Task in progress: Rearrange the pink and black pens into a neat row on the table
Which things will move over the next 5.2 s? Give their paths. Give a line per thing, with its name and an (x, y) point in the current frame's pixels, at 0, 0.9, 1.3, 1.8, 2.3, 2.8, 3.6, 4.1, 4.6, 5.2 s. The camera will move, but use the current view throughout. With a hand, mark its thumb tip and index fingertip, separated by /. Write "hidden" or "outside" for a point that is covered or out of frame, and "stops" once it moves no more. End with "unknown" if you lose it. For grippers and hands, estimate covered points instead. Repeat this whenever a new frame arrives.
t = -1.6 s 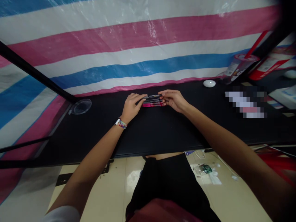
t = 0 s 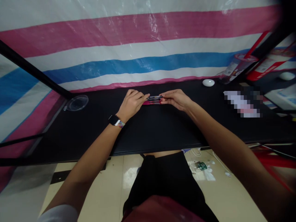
black pen with clear barrel: (154, 97) (153, 105) (151, 102) (149, 99) (149, 99) (150, 95) (151, 93) (151, 92) (150, 91) (151, 88)
left hand: (145, 100)/(152, 95) (153, 104)/(149, 107) (151, 100)/(146, 108) (141, 94)/(141, 100) (144, 95)/(141, 102) (143, 94)/(144, 96) (143, 95)/(142, 93) (142, 94)/(140, 94) (139, 91)/(138, 92) (136, 91)/(135, 90)
right hand: (162, 96)/(161, 95) (152, 109)/(154, 114) (152, 110)/(150, 109) (156, 94)/(156, 99) (156, 100)/(156, 97) (159, 93)/(159, 92) (161, 90)/(163, 91) (162, 90)/(163, 91) (163, 90)/(164, 90) (167, 86)/(168, 87)

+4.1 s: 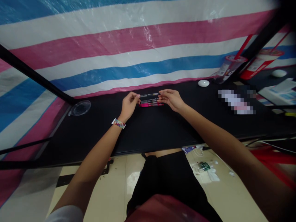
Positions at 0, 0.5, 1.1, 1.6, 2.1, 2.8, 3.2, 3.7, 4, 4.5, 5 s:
left hand: (141, 97)/(139, 97) (138, 95)/(137, 96) (135, 94)/(134, 93) (134, 94)/(133, 93) (134, 94)/(134, 92) (135, 93)/(134, 92) (135, 94)/(134, 92) (137, 95)/(138, 96) (140, 96)/(140, 96) (142, 96)/(141, 96) (143, 98)/(140, 92)
right hand: (159, 93)/(160, 93) (160, 92)/(161, 92) (164, 89)/(165, 89) (164, 89)/(166, 89) (166, 88)/(166, 89) (166, 88)/(166, 89) (166, 88)/(166, 89) (159, 92)/(161, 92) (159, 93)/(160, 92) (158, 92)/(159, 93) (157, 93)/(158, 94)

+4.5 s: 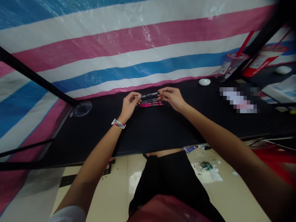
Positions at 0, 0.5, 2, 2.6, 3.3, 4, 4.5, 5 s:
right hand: (158, 92)/(159, 92) (158, 93)/(158, 93) (160, 92)/(160, 91) (164, 89)/(155, 89) (164, 90)/(157, 87) stops

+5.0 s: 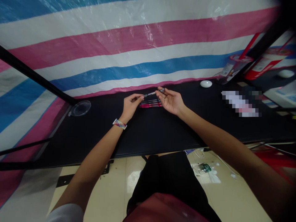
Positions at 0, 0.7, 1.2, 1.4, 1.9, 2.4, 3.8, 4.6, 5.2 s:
black pen with clear barrel: (153, 93) (150, 94) (151, 97) (152, 97) (152, 98) (150, 99) stops
pink pen: (152, 106) (152, 106) (152, 106) (152, 106) (152, 106) (152, 106) (151, 108) (152, 99) (152, 99)
left hand: (144, 97)/(144, 97) (143, 98)/(143, 95) (141, 98)/(143, 96) (140, 99)/(143, 96) (139, 99)/(142, 97) (135, 91)/(137, 87) (137, 95)/(140, 98) (147, 100)/(148, 101) (145, 102)/(148, 100)
right hand: (164, 90)/(158, 88) (159, 93)/(157, 91) (159, 97)/(155, 96) (158, 98)/(154, 97) (157, 98)/(153, 99) (160, 89)/(156, 88) (151, 109)/(151, 110) (155, 99)/(154, 99) (157, 98)/(157, 97)

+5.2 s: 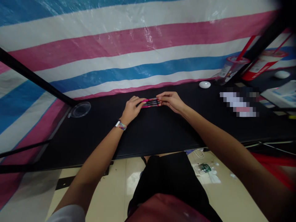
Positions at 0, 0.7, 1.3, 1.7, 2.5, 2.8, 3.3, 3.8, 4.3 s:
pink pen: (152, 99) (152, 99) (150, 97) (149, 98) (151, 96) (150, 96) (150, 95) (150, 94) (150, 92)
left hand: (146, 102)/(148, 100) (146, 103)/(149, 99) (142, 99)/(143, 105) (140, 95)/(139, 107) (143, 98)/(141, 100) (140, 96)/(141, 101) (140, 97)/(140, 99) (138, 96)/(137, 95) (136, 95)/(135, 93)
right hand: (157, 98)/(157, 97) (158, 98)/(157, 97) (159, 96)/(157, 94) (158, 96)/(157, 95) (158, 94)/(160, 94) (159, 94)/(161, 93) (160, 93)/(162, 93) (162, 92)/(164, 92) (166, 91)/(167, 89)

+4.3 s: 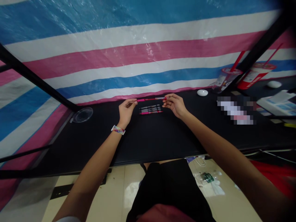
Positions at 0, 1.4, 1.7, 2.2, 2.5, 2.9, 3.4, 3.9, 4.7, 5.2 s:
left hand: (137, 102)/(136, 100) (143, 104)/(143, 104) (140, 101)/(141, 110) (143, 104)/(142, 105) (144, 105)/(143, 102) (145, 107)/(140, 97) (143, 105)/(141, 97) (145, 108)/(146, 107) (144, 105)/(143, 103) (145, 105)/(145, 103)
right hand: (166, 98)/(167, 97) (162, 100)/(163, 99) (162, 100)/(162, 99) (161, 102)/(161, 100) (160, 101)/(161, 100) (161, 101)/(161, 100) (159, 103)/(160, 101) (159, 102)/(160, 102) (163, 99)/(154, 98) (164, 98)/(157, 99)

